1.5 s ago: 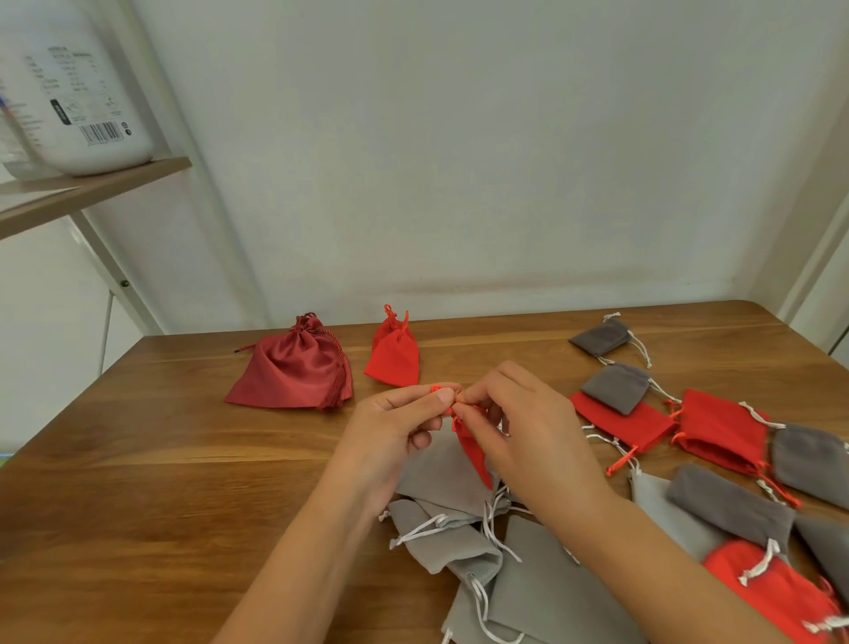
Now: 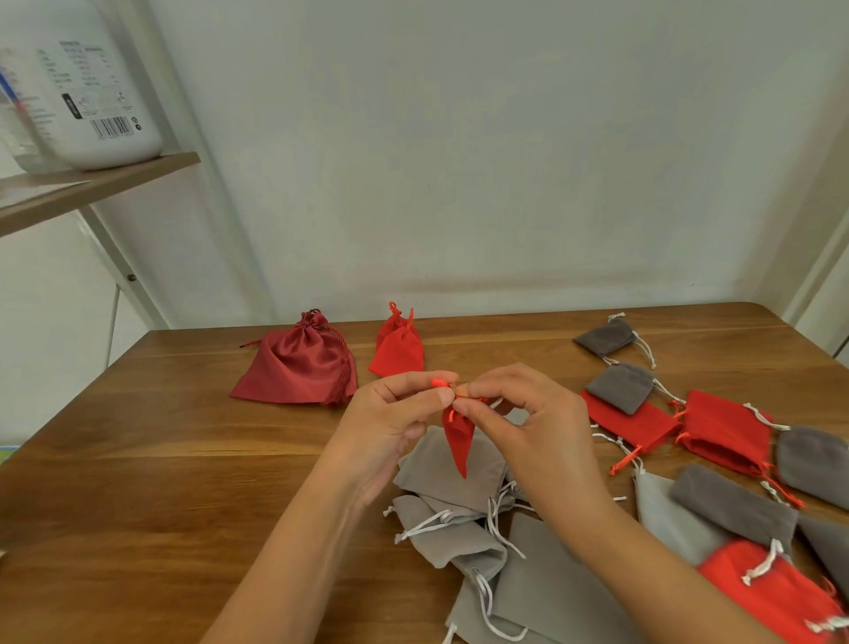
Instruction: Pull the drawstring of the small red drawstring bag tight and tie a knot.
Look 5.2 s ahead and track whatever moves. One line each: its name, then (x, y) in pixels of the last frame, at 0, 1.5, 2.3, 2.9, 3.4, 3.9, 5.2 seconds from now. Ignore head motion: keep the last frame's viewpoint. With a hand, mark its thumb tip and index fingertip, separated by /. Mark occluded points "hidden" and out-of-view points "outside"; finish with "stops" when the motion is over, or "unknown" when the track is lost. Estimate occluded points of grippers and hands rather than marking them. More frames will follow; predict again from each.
small red drawstring bag: (459, 433) (498, 452) (498, 460) (526, 503) (506, 478) (499, 450) (401, 367)
small red drawstring bag: (633, 421) (633, 421) (633, 421) (633, 421) (633, 421) (633, 421) (612, 402)
left hand: (452, 402)/(461, 383) (462, 407)/(460, 397) (470, 402)/(471, 395) (508, 435)/(507, 422) (501, 428)/(490, 426) (494, 419)/(490, 426) (371, 362)/(371, 362)
right hand: (457, 405)/(454, 393) (459, 418)/(467, 415) (480, 406)/(498, 390) (510, 448)/(530, 408) (515, 430)/(534, 408) (510, 411)/(529, 407) (591, 406)/(603, 399)

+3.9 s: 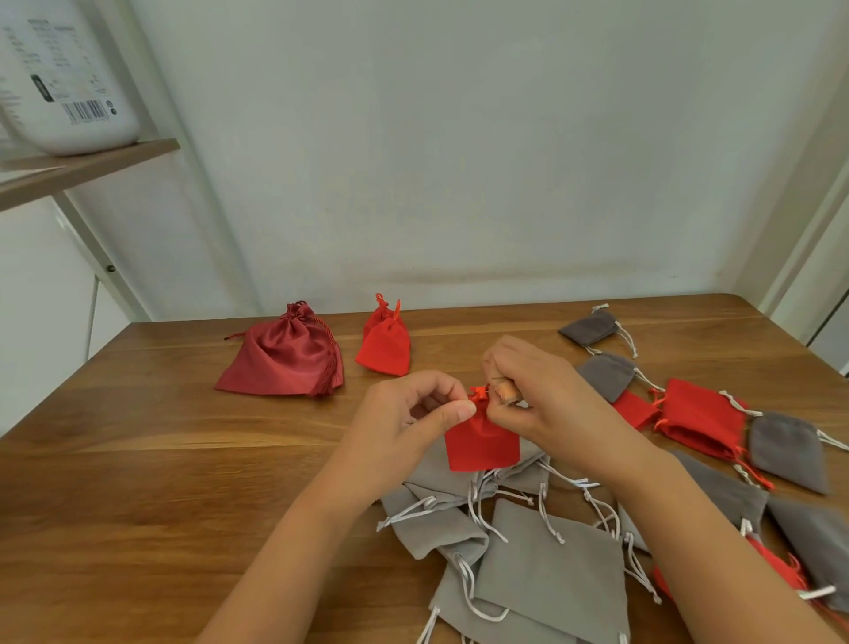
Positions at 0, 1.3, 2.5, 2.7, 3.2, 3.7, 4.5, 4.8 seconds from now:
small red drawstring bag: (480, 437) (389, 358) (402, 356) (380, 353) stops
small red drawstring bag: (633, 409) (581, 389) (549, 347) (518, 348) (456, 331) (470, 377) (444, 393) (459, 375)
left hand: (476, 407)/(473, 414) (357, 353)/(357, 353) (418, 322)/(401, 314) (487, 353)/(498, 379) (434, 365)/(438, 392) (411, 374)/(413, 393) (387, 342)/(390, 347) (416, 354)/(427, 341)
right hand: (492, 400)/(511, 395) (574, 394)/(586, 388) (572, 315)/(572, 319) (540, 320)/(542, 325) (510, 359)/(494, 342) (532, 351)/(545, 369) (524, 335)/(512, 350) (536, 328)/(507, 347)

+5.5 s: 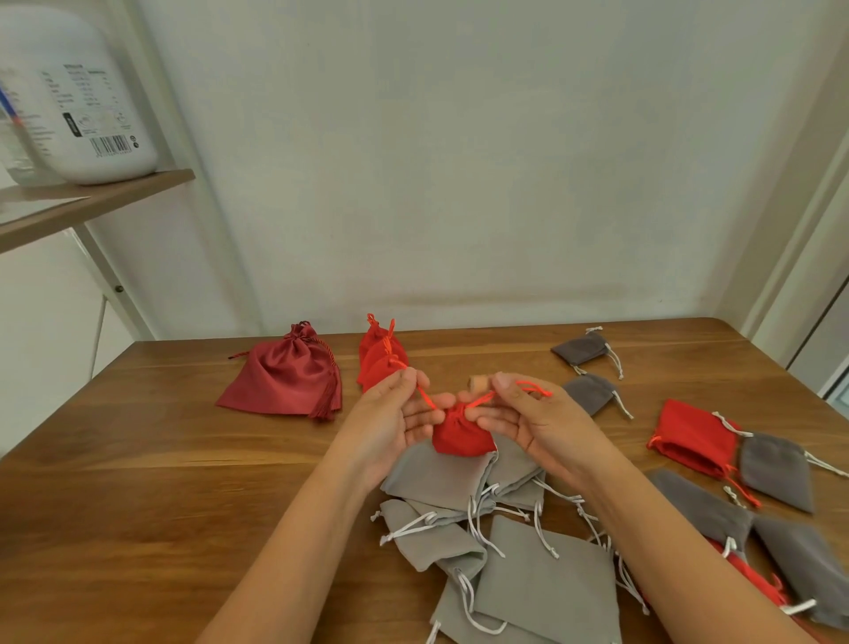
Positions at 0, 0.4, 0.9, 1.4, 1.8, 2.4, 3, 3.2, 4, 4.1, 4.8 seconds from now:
small red drawstring bag: (462, 433) (459, 458) (470, 473) (464, 449) (456, 446) (453, 436) (454, 422) (459, 423) (498, 422) (497, 428) (491, 438)
left hand: (422, 374)/(437, 387) (464, 425)/(470, 441) (477, 450)/(481, 469) (460, 419)/(469, 433) (457, 409)/(468, 418) (457, 432)/(466, 427) (459, 408)/(459, 405) (462, 407)/(460, 405) (510, 475)/(499, 472) (509, 471)/(499, 469) (496, 425)/(506, 430)
right hand: (493, 380)/(468, 388) (475, 441)/(475, 422) (459, 435)/(457, 410) (461, 427)/(460, 414) (452, 441)/(467, 432) (466, 437)/(468, 436) (468, 393)/(454, 417) (467, 396)/(449, 403) (532, 371)/(519, 371) (532, 370)/(519, 371) (483, 388)/(469, 379)

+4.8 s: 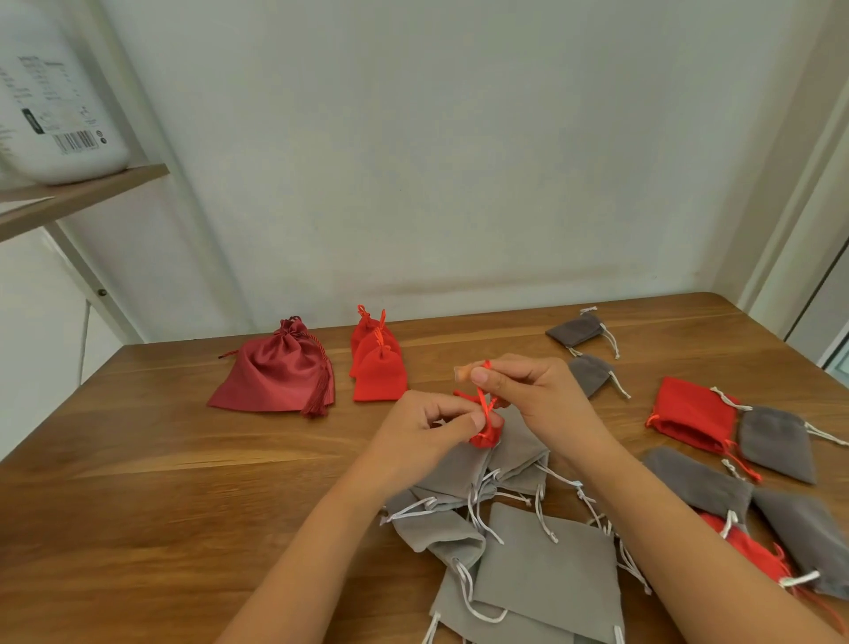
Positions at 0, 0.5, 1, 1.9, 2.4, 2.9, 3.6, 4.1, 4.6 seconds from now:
small red drawstring bag: (484, 426) (480, 424) (484, 422) (468, 400) (481, 394) (488, 406) (481, 443) (491, 428) (498, 416)
left hand: (489, 413)/(500, 418) (452, 382)/(473, 400) (458, 387)/(475, 412) (444, 407)/(443, 397) (453, 411)/(448, 398) (454, 400)/(462, 387) (457, 388)/(460, 370) (466, 390)/(473, 383) (473, 400)/(475, 395)
right hand: (474, 375)/(460, 366) (466, 377)/(465, 336) (486, 385)/(463, 365) (473, 376)/(456, 381) (454, 406)/(452, 395) (455, 407)/(457, 407) (467, 396)/(498, 382) (491, 381)/(511, 383) (488, 377)/(484, 378)

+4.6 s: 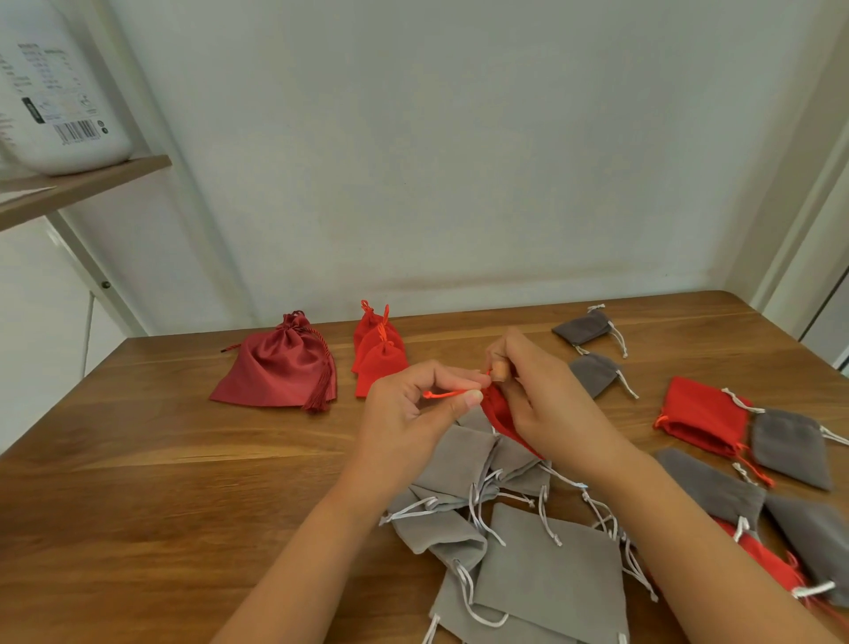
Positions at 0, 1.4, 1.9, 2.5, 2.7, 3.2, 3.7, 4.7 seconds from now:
small red drawstring bag: (503, 414) (463, 438) (464, 433) (461, 434) (463, 429) (475, 441) (476, 424) (446, 332)
left hand: (477, 398)/(479, 393) (445, 415)/(457, 417) (449, 414)/(458, 406) (450, 418)/(456, 408) (451, 412)/(450, 412) (476, 411)/(448, 425) (452, 391)/(449, 423) (444, 394)/(448, 401)
right hand: (492, 375)/(489, 375) (453, 404)/(446, 407) (455, 399)/(446, 398) (452, 403)/(444, 408) (454, 399)/(448, 399) (446, 399)/(439, 400) (454, 398)/(443, 396) (455, 392)/(447, 392)

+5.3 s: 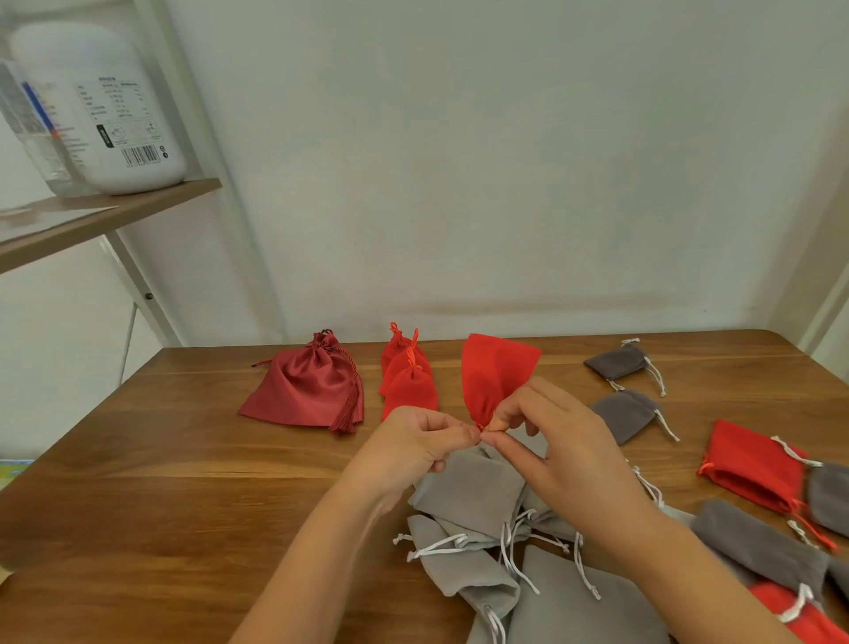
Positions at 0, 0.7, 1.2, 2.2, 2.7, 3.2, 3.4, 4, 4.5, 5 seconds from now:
small red drawstring bag: (495, 372) (519, 427) (516, 427) (511, 436) (525, 441) (521, 468) (522, 478) (551, 505) (566, 523) (560, 513)
left hand: (481, 431)/(484, 445) (497, 429)/(496, 429) (495, 422)/(490, 421) (482, 412)/(485, 418) (492, 412)/(495, 416) (488, 406)/(487, 404) (492, 410)/(492, 401) (505, 428)/(512, 415) (519, 437)/(525, 426) (512, 432)/(519, 417)
right hand: (488, 431)/(492, 429) (495, 440)/(493, 428) (487, 430)/(487, 416) (482, 425)/(483, 415) (489, 427)/(489, 425) (503, 417)/(511, 411) (506, 422)/(530, 409) (510, 443)/(551, 418) (525, 462)/(560, 425) (525, 447)/(564, 423)

